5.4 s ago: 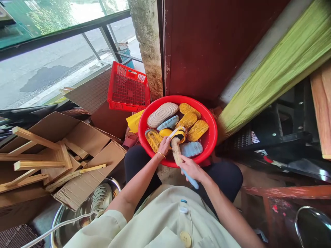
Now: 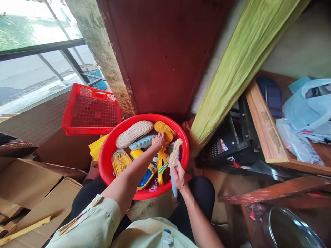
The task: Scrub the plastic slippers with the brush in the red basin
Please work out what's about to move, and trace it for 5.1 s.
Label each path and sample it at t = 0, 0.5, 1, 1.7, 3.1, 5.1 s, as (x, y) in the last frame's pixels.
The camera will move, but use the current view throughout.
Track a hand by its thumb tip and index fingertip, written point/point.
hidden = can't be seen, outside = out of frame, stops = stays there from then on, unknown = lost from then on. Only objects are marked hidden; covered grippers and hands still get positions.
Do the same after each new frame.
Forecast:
scrub brush with light blue handle: (174, 164) (174, 164) (165, 160) (157, 167) (173, 169) (154, 178)
yellow clog with teal insole: (168, 138) (162, 132) (142, 158) (157, 159) (144, 162) (151, 152)
left hand: (170, 145)/(165, 136) (165, 140)/(158, 125) (139, 150)/(144, 152) (149, 165)/(148, 153) (138, 154)/(145, 154) (130, 157)/(126, 158)
right hand: (172, 168)/(174, 159) (173, 168)/(175, 158) (162, 167)/(165, 156) (162, 179)/(157, 166) (172, 175)/(172, 165) (153, 184)/(152, 175)

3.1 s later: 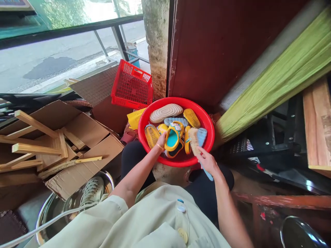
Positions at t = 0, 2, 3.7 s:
scrub brush with light blue handle: (198, 150) (179, 153) (182, 142)
yellow clog with teal insole: (174, 138) (192, 136) (192, 136)
yellow clog with white-rimmed sole: (152, 136) (158, 132) hidden
left hand: (169, 130)/(174, 132) (159, 132)/(155, 132) unknown
right hand: (197, 154)/(196, 147) (179, 156)/(177, 150) (181, 148)/(180, 141)

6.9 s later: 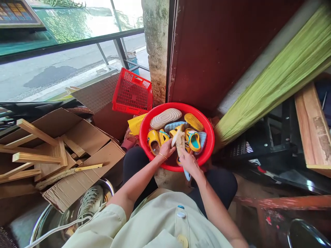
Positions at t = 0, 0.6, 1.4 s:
scrub brush with light blue handle: (182, 152) (187, 139) (176, 151)
left hand: (176, 149)/(175, 141) (174, 143)/(174, 140) (163, 135)/(166, 135)
right hand: (182, 157)/(180, 148) (185, 144)/(184, 137) (177, 155)/(175, 146)

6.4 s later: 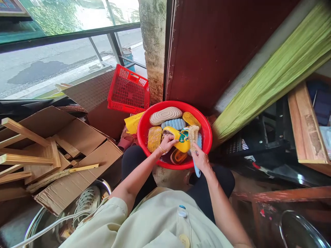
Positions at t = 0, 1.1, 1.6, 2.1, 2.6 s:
scrub brush with light blue handle: (194, 146) (184, 146) (179, 132) (184, 139) (180, 160)
yellow slide slipper with green cartoon: hidden (174, 142) (175, 145) (178, 146) (164, 141)
right hand: (194, 153)/(194, 144) (186, 156)/(181, 146) (183, 141)/(179, 133) (187, 147)/(183, 137) (180, 166)/(177, 157)

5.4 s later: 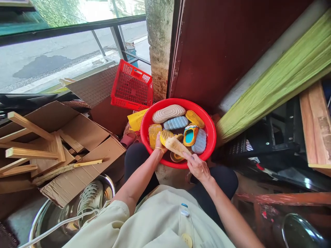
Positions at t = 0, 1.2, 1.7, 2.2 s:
scrub brush with light blue handle: (183, 151) hidden hidden (192, 144)
light blue ridged slipper: (175, 123) (175, 123) (176, 122) (181, 128)

